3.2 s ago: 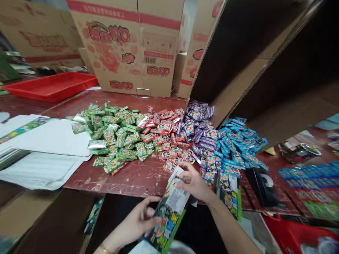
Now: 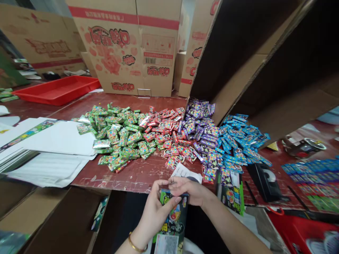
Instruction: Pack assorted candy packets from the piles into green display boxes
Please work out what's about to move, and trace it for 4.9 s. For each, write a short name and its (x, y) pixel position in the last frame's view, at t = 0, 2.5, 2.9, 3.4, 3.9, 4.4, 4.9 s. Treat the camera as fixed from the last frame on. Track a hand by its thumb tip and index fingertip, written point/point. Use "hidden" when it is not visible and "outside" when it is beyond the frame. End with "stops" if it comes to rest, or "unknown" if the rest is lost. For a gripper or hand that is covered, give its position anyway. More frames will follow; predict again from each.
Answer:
white sticker sheet: (185, 175) (186, 178) (172, 185) (168, 196) (170, 191) (172, 203) (172, 204)
dark round plastic stand: hidden (189, 185) (197, 180) (197, 179) (198, 177) stops
left hand: (179, 196)/(171, 184) (187, 173)/(189, 165) (170, 174)/(168, 178) (164, 180)/(160, 183) (166, 185)/(163, 182) (161, 177)/(148, 191) (162, 180)/(152, 192)
right hand: (173, 191)/(171, 185) (189, 194)/(185, 177) (197, 186)/(197, 173) (184, 174)/(185, 182) (188, 178)/(189, 172) (188, 175)/(196, 188) (187, 178)/(187, 187)

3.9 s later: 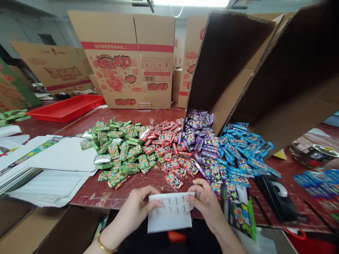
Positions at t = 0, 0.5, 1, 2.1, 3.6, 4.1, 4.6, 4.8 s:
white sticker sheet: (169, 212) (172, 227) (172, 228) (172, 214) hidden (179, 205) stops
dark round plastic stand: (198, 195) (196, 193) (196, 193) (198, 197) hidden (183, 201) stops
left hand: (164, 205)/(161, 202) (158, 196)/(144, 213) (160, 199)/(149, 214) (161, 193)/(159, 199) unknown
right hand: (187, 197)/(188, 189) (187, 192)/(196, 208) (187, 196)/(188, 206) (196, 201)/(199, 189) unknown

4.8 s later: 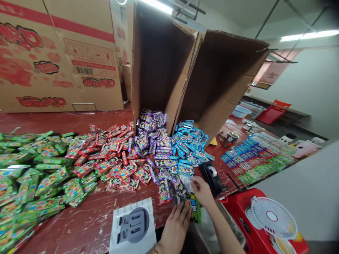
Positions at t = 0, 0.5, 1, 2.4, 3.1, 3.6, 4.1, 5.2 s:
stack of green display pouches: (189, 200) (186, 196) hidden (211, 201) (194, 206) (196, 185) (193, 215) (190, 205)
left hand: (184, 221)/(192, 211) (179, 221)/(185, 202) (169, 208)/(180, 194) (180, 224)/(176, 196) (185, 222)/(187, 202) (195, 200)/(193, 193) (179, 196)/(182, 195) (185, 206)/(188, 185)
right hand: (190, 185)/(188, 183) (185, 191)/(185, 190) unknown

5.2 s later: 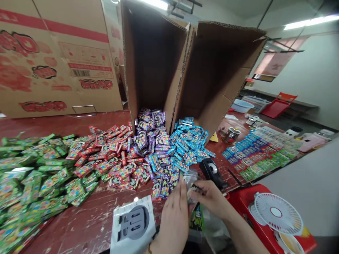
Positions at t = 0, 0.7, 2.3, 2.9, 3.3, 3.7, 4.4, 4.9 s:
green and black display pouch: (191, 196) outside hidden hidden (81, 251) outside outside outside
blue candy packet: hidden hidden hidden (152, 164) (146, 178) (120, 206) (133, 201) (135, 207)
left hand: (183, 204)/(185, 183) (142, 253)/outside unknown
right hand: (189, 190)/(190, 197) (154, 234)/(153, 244) unknown

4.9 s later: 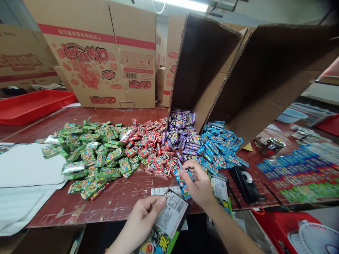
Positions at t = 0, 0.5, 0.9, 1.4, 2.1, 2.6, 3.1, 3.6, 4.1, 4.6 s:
green and black display pouch: (165, 226) (171, 228) (169, 229) (171, 231) (172, 251) (166, 245) (140, 212) (120, 205) (136, 231) (145, 245)
blue candy packet: (185, 183) (192, 206) (191, 202) (192, 204) (189, 232) (178, 214) hidden hidden hidden hidden
purple candy packet: hidden hidden hidden hidden hidden hidden hidden (183, 151) (171, 180) (173, 183)
left hand: (165, 199)/(166, 214) (170, 202)/(165, 220) (171, 203)/(171, 218) (171, 205)/(170, 221) (171, 224)/(163, 239) (165, 210)/(162, 227) (136, 187)/(138, 189) (117, 187)/(121, 184) (135, 200)/(131, 185) (145, 219)/(139, 214)
right hand: (182, 173)/(181, 171) (181, 187)/(183, 192) (181, 186)/(184, 193) (182, 187)/(184, 193) (179, 213)/(183, 214) (172, 215)/(172, 201) (147, 202)/(147, 191) (177, 149)/(182, 150) (173, 174)/(175, 165) (175, 190)/(172, 179)

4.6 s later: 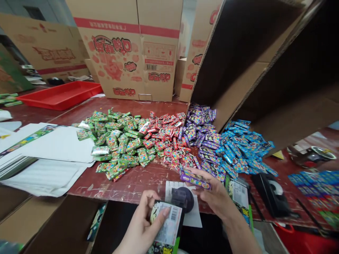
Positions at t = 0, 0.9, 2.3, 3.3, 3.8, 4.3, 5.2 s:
green and black display pouch: (165, 231) (166, 221) (146, 215) hidden hidden (149, 236) (153, 242)
purple candy packet: (195, 179) (169, 187) hidden hidden hidden hidden hidden
left hand: (166, 208)/(160, 202) (167, 198)/(160, 187) (146, 196)/(135, 188) unknown
right hand: (197, 187)/(193, 174) (164, 191)/(164, 180) (146, 188)/(146, 186) unknown

